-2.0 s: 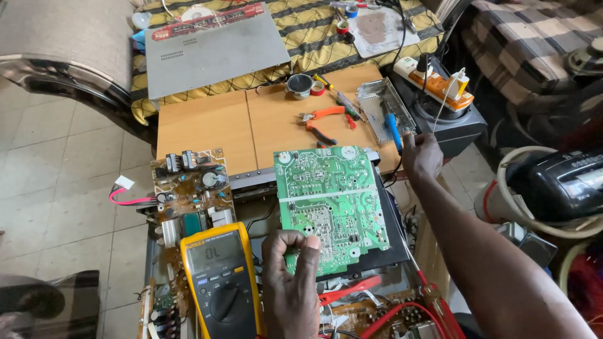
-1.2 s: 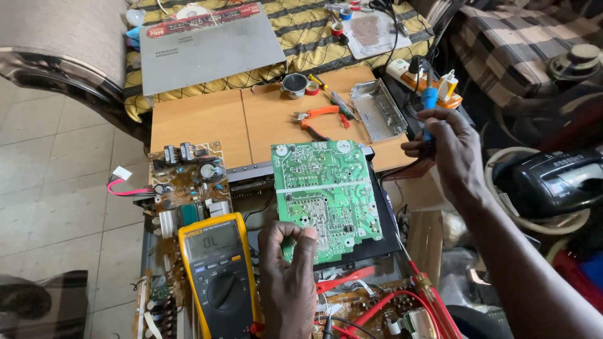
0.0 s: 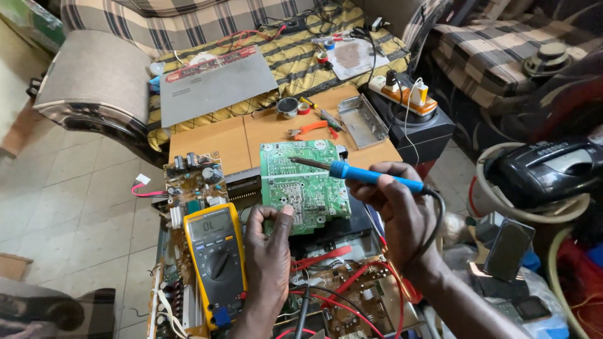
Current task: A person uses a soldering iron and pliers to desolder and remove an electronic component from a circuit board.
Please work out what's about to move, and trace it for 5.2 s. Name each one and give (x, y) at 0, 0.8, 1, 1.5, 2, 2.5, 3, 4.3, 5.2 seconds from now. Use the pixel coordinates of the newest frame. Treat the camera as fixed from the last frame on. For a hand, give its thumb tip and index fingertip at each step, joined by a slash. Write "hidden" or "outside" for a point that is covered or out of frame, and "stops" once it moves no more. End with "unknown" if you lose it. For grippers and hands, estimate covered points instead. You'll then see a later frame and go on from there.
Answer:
blue soldering iron: (347, 171) (298, 161) (301, 151) (310, 150) (359, 150) (363, 189) (362, 187) (357, 187) (357, 187)
left hand: (286, 209)/(282, 225) (288, 212)/(285, 216) (289, 211)/(286, 214) (292, 212)/(289, 215) (284, 213)/(281, 226) stops
right hand: (385, 181)/(376, 173) (295, 201)/(297, 195) (297, 196)/(303, 191) (302, 193)/(308, 188) (396, 154)/(380, 150) (402, 171)/(381, 177) (398, 168)/(378, 175) (387, 167)/(376, 179) (386, 166)/(377, 178)

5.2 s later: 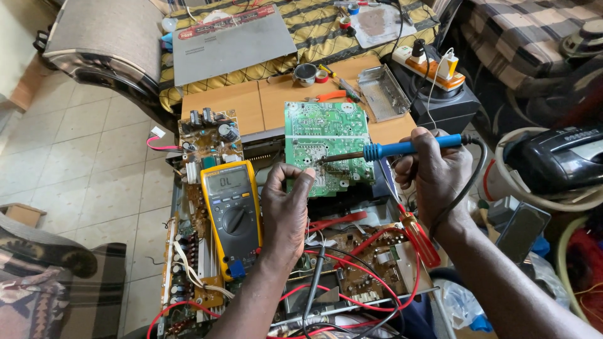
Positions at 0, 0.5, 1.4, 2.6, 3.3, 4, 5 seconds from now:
right hand: (418, 130)/(405, 143) (437, 126)/(415, 139) (422, 125)/(408, 139) (416, 124)/(404, 131) stops

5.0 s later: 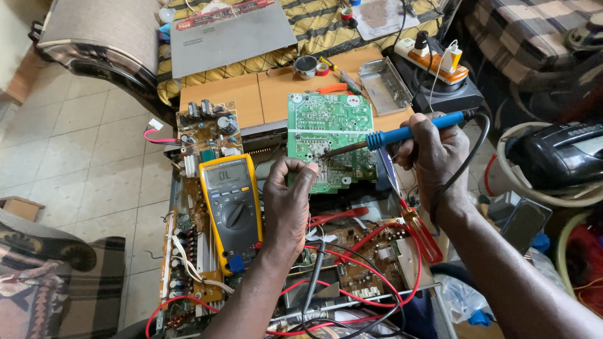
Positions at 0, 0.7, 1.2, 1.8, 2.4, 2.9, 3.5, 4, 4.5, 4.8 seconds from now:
blue soldering iron: (385, 138) (386, 128) (383, 126) (382, 126) (386, 124) (413, 133) (408, 149) (409, 161) (403, 164) (400, 164)
left hand: (317, 167)/(310, 175) (316, 166)/(309, 174) (315, 167)/(307, 172) (315, 166)/(307, 173) (316, 168)/(307, 177) (295, 163)/(297, 170) (312, 167)/(308, 167) (313, 175)/(313, 175) (314, 177)/(314, 181) (316, 178)/(314, 183)
right hand: (415, 117)/(404, 123) (417, 118)/(400, 124) (416, 123)/(399, 126) (415, 121)/(398, 125) (420, 120)/(403, 124) (449, 121)/(435, 125) (451, 154)/(436, 153) (451, 157)/(444, 166) (443, 156)/(442, 168) (440, 156)/(444, 173)

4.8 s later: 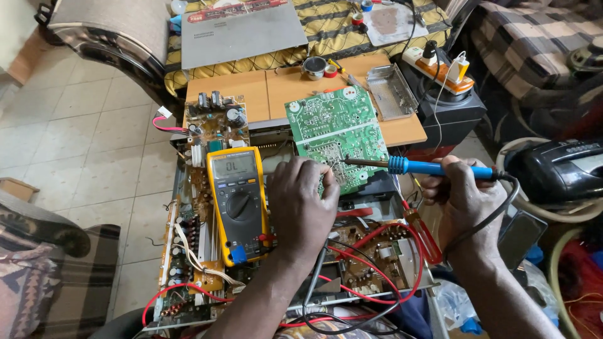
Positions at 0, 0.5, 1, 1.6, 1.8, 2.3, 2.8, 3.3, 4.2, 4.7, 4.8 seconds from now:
right hand: (449, 160)/(451, 177) (446, 159)/(444, 174) (444, 160)/(441, 174) (444, 161)/(439, 174) (444, 160)/(439, 171) (447, 160)/(442, 168) (445, 160)/(440, 173) (445, 161)/(441, 171) (454, 160)/(445, 163) stops

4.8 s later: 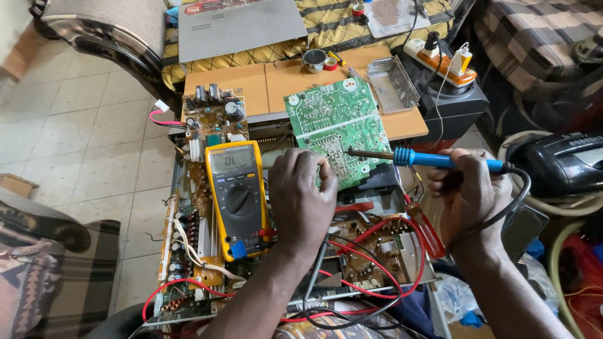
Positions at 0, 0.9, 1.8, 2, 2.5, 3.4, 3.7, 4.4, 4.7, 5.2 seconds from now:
blue soldering iron: (414, 158) (414, 159) (410, 159) (410, 159) (408, 159) (408, 158) (412, 157) (432, 150) (444, 146) (442, 126)
left hand: (321, 168)/(322, 170) (324, 167)/(326, 172) (322, 163)/(327, 170) (323, 162)/(326, 169) (321, 163)/(326, 173) (324, 161)/(327, 169) (325, 158)/(326, 167) (326, 158)/(327, 158) (324, 158)/(326, 157) (324, 160)/(326, 162)
right hand: (460, 156)/(447, 158) (458, 155)/(448, 157) (453, 155)/(447, 162) (452, 155)/(448, 160) (450, 154)/(447, 162) (451, 154)/(446, 163) (454, 154)/(445, 157) (479, 150)/(462, 148) (495, 148)/(478, 149) (487, 131)/(477, 128)

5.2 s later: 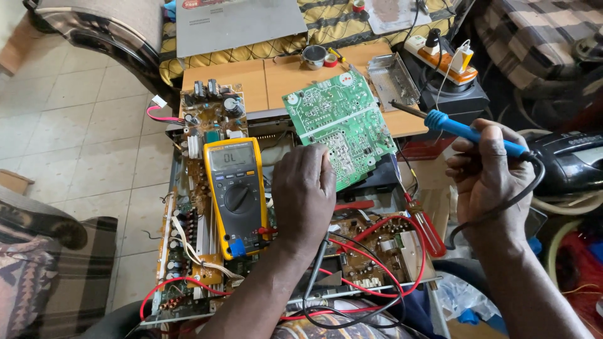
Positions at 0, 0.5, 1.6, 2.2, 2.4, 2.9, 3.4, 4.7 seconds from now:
blue soldering iron: (446, 123) (442, 107) (407, 107) (399, 85) (395, 82) (396, 87) (393, 85) (397, 75)
green circuit board: (338, 126) (338, 123) (334, 111) (333, 109) (334, 114) (333, 111) (332, 109) (338, 125)
left hand: (325, 157)/(328, 159) (323, 156)/(326, 157) (319, 147)/(321, 144) (321, 142)/(322, 141) (324, 149)/(324, 146) (323, 143)/(323, 144) (322, 140)/(323, 143) (236, 131)/(241, 138)
right hand: (491, 128)/(480, 126) (478, 149)/(453, 121) (412, 124)/(415, 125) (403, 105)/(405, 101) (399, 102)/(402, 91) (398, 105)/(405, 93) (396, 92)/(413, 79) (382, 125)/(381, 120)

